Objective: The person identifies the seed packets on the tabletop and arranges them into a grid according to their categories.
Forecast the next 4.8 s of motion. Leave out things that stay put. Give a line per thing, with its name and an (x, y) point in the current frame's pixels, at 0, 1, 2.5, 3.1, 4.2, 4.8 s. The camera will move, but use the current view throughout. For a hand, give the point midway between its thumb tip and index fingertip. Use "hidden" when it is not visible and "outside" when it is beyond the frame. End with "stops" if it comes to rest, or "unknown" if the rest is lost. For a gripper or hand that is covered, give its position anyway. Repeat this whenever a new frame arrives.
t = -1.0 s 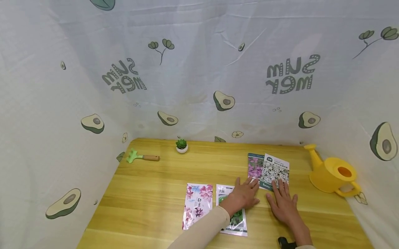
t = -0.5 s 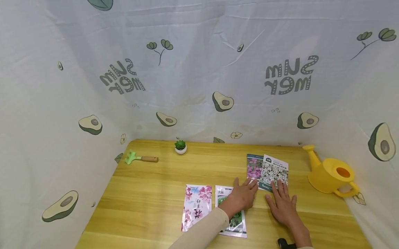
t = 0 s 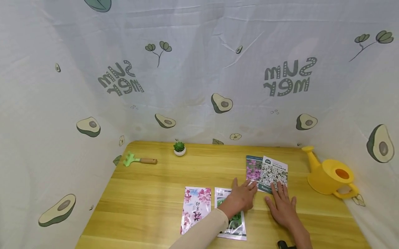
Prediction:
purple flower seed packet: (254, 170) (252, 171) (243, 167) (240, 167) (231, 165) (227, 166)
left hand: (264, 196) (258, 192) (246, 188) (243, 187) (233, 185) (230, 186)

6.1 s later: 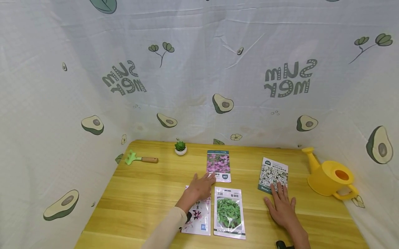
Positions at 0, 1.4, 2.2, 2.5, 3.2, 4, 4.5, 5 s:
purple flower seed packet: (218, 166) (212, 166) (209, 166) (207, 166) (203, 167) stops
left hand: (221, 185) (214, 185) (211, 184) (209, 184) (206, 185) stops

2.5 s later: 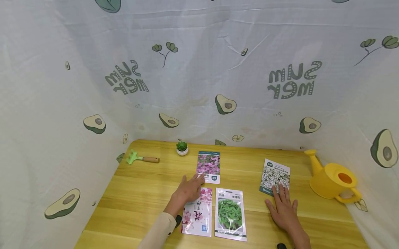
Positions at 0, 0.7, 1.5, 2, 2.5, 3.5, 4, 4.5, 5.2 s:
white flower seed packet: (275, 177) (275, 177) (275, 177) (275, 177) (275, 176) (268, 173) (264, 171) (258, 170) (252, 169)

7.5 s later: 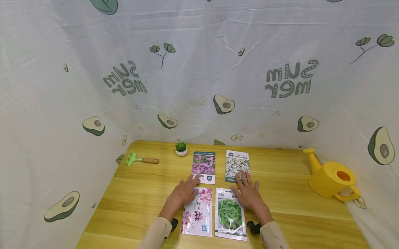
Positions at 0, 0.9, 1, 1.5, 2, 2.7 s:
right hand: (242, 181) (235, 183) (235, 183) (235, 182) (236, 189) (233, 210)

